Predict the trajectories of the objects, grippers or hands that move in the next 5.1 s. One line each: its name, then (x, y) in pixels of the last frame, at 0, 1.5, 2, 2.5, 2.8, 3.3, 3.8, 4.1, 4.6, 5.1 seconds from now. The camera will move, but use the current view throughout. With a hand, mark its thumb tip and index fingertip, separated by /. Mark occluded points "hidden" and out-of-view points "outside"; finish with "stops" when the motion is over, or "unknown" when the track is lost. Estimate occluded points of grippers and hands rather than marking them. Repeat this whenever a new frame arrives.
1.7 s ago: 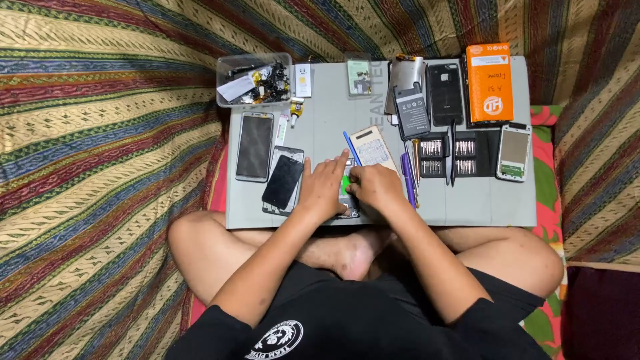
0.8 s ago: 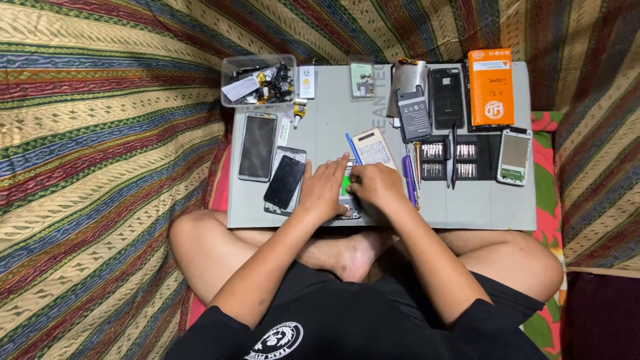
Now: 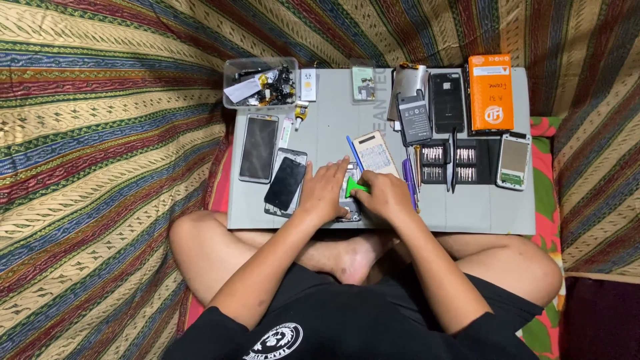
green plastic scraper: (355, 186) (356, 209) (355, 207) (357, 210) (358, 210) (357, 204) (360, 211) stops
right hand: (358, 193)/(364, 188) (347, 194)/(342, 190) (348, 189)/(347, 187) (350, 193)/(349, 193) (349, 193)/(348, 192) (352, 188)/(351, 181) (351, 193)/(352, 194) (352, 194)/(352, 195) (352, 191)/(351, 188) (349, 191)/(349, 188)

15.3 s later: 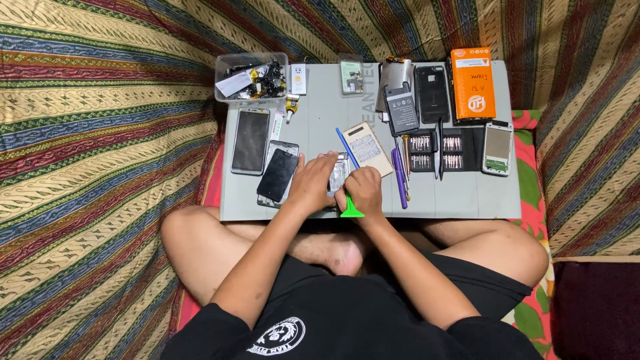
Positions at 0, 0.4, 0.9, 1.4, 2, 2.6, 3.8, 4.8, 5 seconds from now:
green plastic scraper: (351, 208) (350, 204) (351, 202) (352, 205) (351, 205) (350, 205) (351, 203) (355, 185) (361, 158)
left hand: (331, 203)/(335, 156) (333, 203)/(335, 156) (335, 207)/(334, 156) (332, 205)/(335, 156) (334, 205)/(335, 156) (332, 203)/(335, 156) (334, 205)/(335, 157) (335, 204)/(336, 174) (337, 216)/(335, 192)
right hand: (343, 181)/(347, 188) (341, 176)/(346, 182) (340, 176)/(346, 181) (342, 180)/(347, 185) (342, 180)/(346, 183) (342, 178)/(346, 184) (342, 177)/(346, 182) (344, 173)/(355, 175) (365, 168)/(367, 160)

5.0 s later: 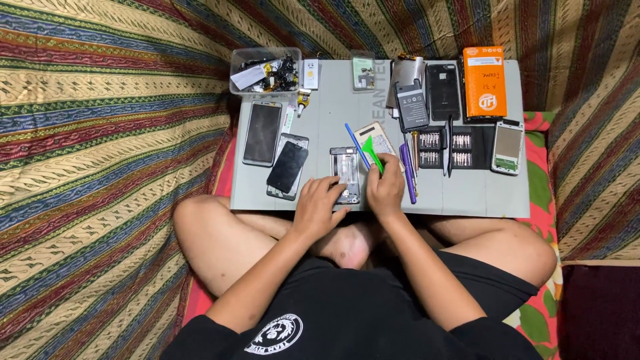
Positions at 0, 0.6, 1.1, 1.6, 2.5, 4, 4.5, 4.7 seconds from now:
gold phone back cover: (376, 147) (376, 147) (376, 147) (390, 144) stops
blue pry stick: (357, 145) (357, 145) (357, 145) (365, 134) stops
left hand: (345, 211)/(345, 186) (344, 205)/(345, 189) (345, 203)/(344, 181) (344, 203)/(344, 179) (343, 204)/(342, 182) (245, 187)/(236, 188) (240, 197)/(230, 196) (234, 199)/(225, 198)
right hand: (375, 164)/(378, 156) (366, 168)/(378, 147) (372, 143)/(364, 141) (372, 140)/(367, 137) (362, 149)/(361, 150) stops

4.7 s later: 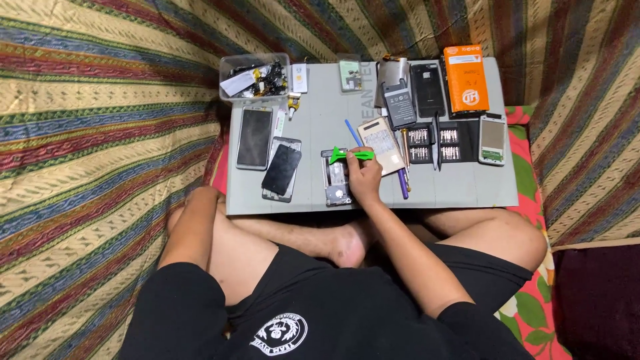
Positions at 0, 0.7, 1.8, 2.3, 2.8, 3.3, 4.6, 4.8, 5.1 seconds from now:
green plastic scraper: (351, 155) (354, 156) (349, 157) (352, 157) (352, 162) (348, 166) (347, 165) stops
left hand: (227, 209)/(217, 209) (222, 204)/(213, 199) (330, 197)/(329, 176) (343, 200)/(338, 182) stops

